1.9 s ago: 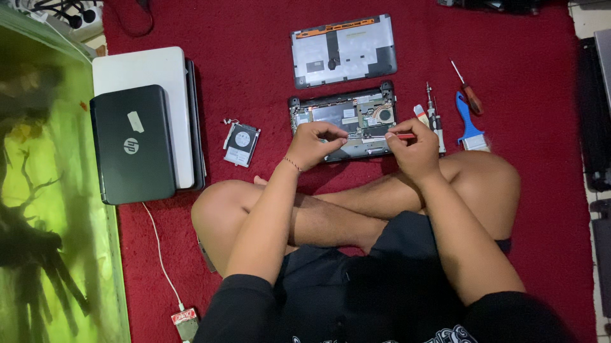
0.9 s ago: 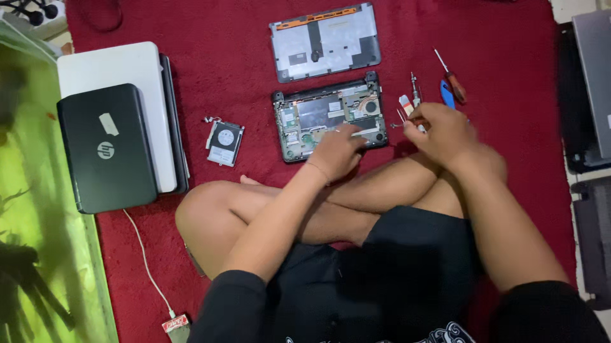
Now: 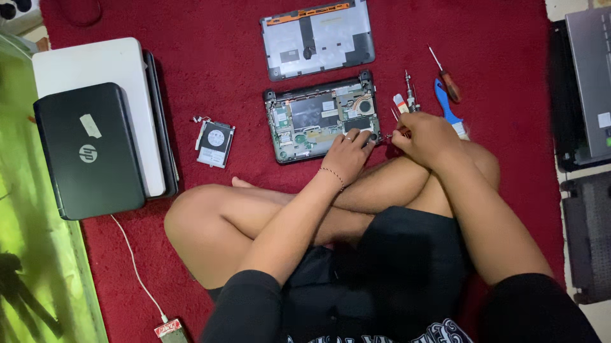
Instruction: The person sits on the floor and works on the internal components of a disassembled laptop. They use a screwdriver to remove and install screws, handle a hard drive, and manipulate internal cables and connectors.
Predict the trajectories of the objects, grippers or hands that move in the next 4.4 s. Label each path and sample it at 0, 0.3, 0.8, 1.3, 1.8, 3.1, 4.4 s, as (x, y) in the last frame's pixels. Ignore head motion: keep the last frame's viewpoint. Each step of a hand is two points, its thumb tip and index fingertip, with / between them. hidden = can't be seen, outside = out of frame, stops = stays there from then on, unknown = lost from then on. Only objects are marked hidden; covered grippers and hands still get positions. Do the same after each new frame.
left hand: (367, 157)/(372, 145) (367, 158)/(372, 145) (383, 135)/(388, 99) (387, 138)/(393, 98) (393, 139)/(391, 92) (357, 153)/(357, 113) (356, 152)/(355, 118)
right hand: (394, 133)/(400, 129) (394, 137)/(403, 133) (378, 130)/(396, 128) (384, 128)/(392, 122) (394, 133)/(395, 126) (395, 137)/(397, 130) (388, 139)/(390, 133)

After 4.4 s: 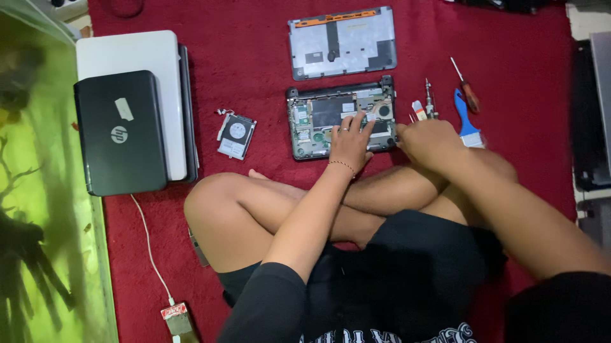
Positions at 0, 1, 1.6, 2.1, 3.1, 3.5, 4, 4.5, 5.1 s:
small red-handled screwdriver: hidden (418, 84) (384, 97) (392, 101) stops
laptop hard drive with cable: (236, 135) hidden (234, 136) (218, 137) (316, 93) (326, 107) stops
left hand: (369, 155)/(372, 122) (264, 127)/(262, 117) (233, 131)/(225, 121) (224, 136)/(219, 132) (323, 119)/(318, 112) (298, 121)/(298, 104) (305, 122)/(305, 109) (319, 126)/(319, 99) (323, 130)/(321, 100)
right hand: (403, 143)/(405, 138) (426, 88)/(420, 80) (388, 108)/(387, 99) (232, 140)/(229, 114) (345, 104)/(345, 90) (352, 115)/(356, 90) (351, 116)/(357, 97) (355, 119)/(358, 95) (350, 122)/(351, 94)

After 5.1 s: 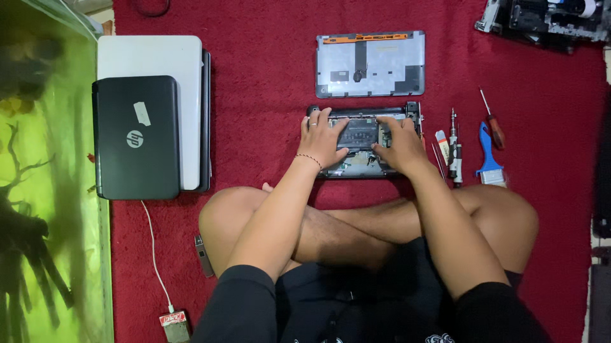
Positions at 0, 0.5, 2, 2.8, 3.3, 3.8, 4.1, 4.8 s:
left hand: (345, 151)/(346, 121) (347, 152)/(349, 122) (359, 154)/(363, 139) (359, 153)/(359, 144) (362, 155)/(360, 141) (371, 148)/(366, 150) stops
right hand: (375, 148)/(379, 119) (370, 141)/(376, 121) (375, 164)/(375, 158) (383, 148)/(381, 142) (384, 137)/(377, 133) (385, 138)/(379, 133) (386, 140)/(380, 135) (387, 142)/(384, 137)

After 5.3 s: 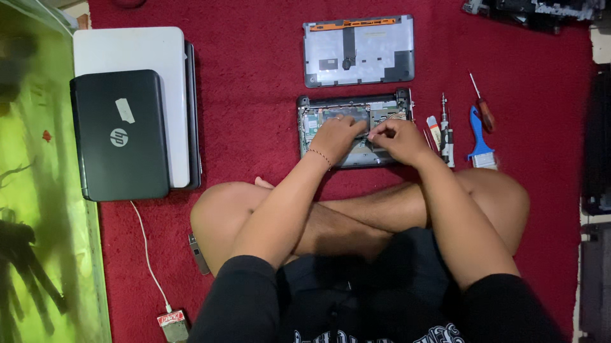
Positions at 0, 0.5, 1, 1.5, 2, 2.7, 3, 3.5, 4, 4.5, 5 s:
left hand: (353, 134)/(362, 129) (352, 139)/(354, 136) (355, 150)/(355, 139) stops
right hand: (371, 137)/(369, 132) (365, 145)/(365, 141) (367, 146)/(367, 142) (366, 148)/(366, 142) (363, 148)/(368, 143) (368, 145)/(370, 140) (366, 147)/(371, 140) (365, 147)/(369, 143) (369, 149)/(368, 143) (374, 146)/(370, 139) (365, 145)/(370, 142)

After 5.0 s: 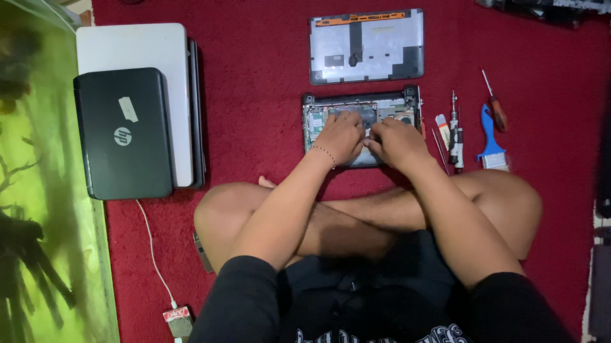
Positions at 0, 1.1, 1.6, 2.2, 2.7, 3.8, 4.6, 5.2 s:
small red-handled screwdriver: (422, 120) (422, 120) (422, 120) (422, 120) (422, 110) (355, 119) (370, 110) (395, 94)
left hand: (362, 144)/(359, 141) (355, 144)/(360, 131) (352, 158)/(361, 143) (346, 161)/(355, 139) (327, 139)/(329, 122) (283, 118)/(280, 115) (283, 121)/(280, 118) (326, 121)/(322, 116)
right hand: (370, 143)/(375, 140) (371, 146)/(380, 136) (376, 167)/(368, 144) (435, 145)/(433, 131) (417, 127)/(422, 120) (368, 129)/(363, 120) (380, 122)/(375, 112) (404, 107)/(403, 92)

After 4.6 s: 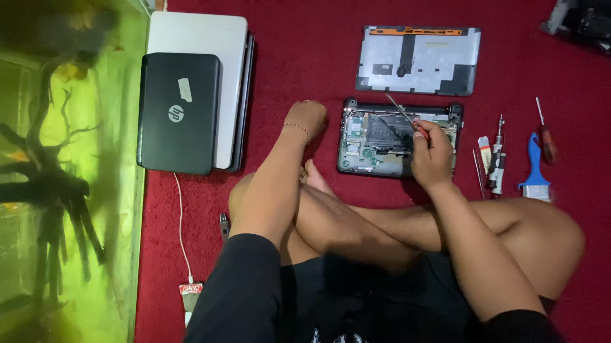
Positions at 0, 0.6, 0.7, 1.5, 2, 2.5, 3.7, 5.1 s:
small red-handled screwdriver: (411, 120) (442, 106) (451, 105) (431, 121) (431, 125) (453, 120) (442, 108) (439, 116)
left hand: (320, 120)/(317, 118) (367, 123)/(365, 118) (382, 129)/(376, 123) (390, 125)/(388, 112) (390, 131)/(390, 118) (393, 145)/(397, 106) (400, 158)/(408, 128) (403, 143)/(407, 120)
right hand: (419, 133)/(416, 122) (447, 121)/(448, 106) (454, 120)/(455, 106) (442, 123)/(445, 118) (442, 127)/(445, 121) (452, 120)/(455, 115) (442, 111)/(450, 108) (446, 123)/(449, 115)

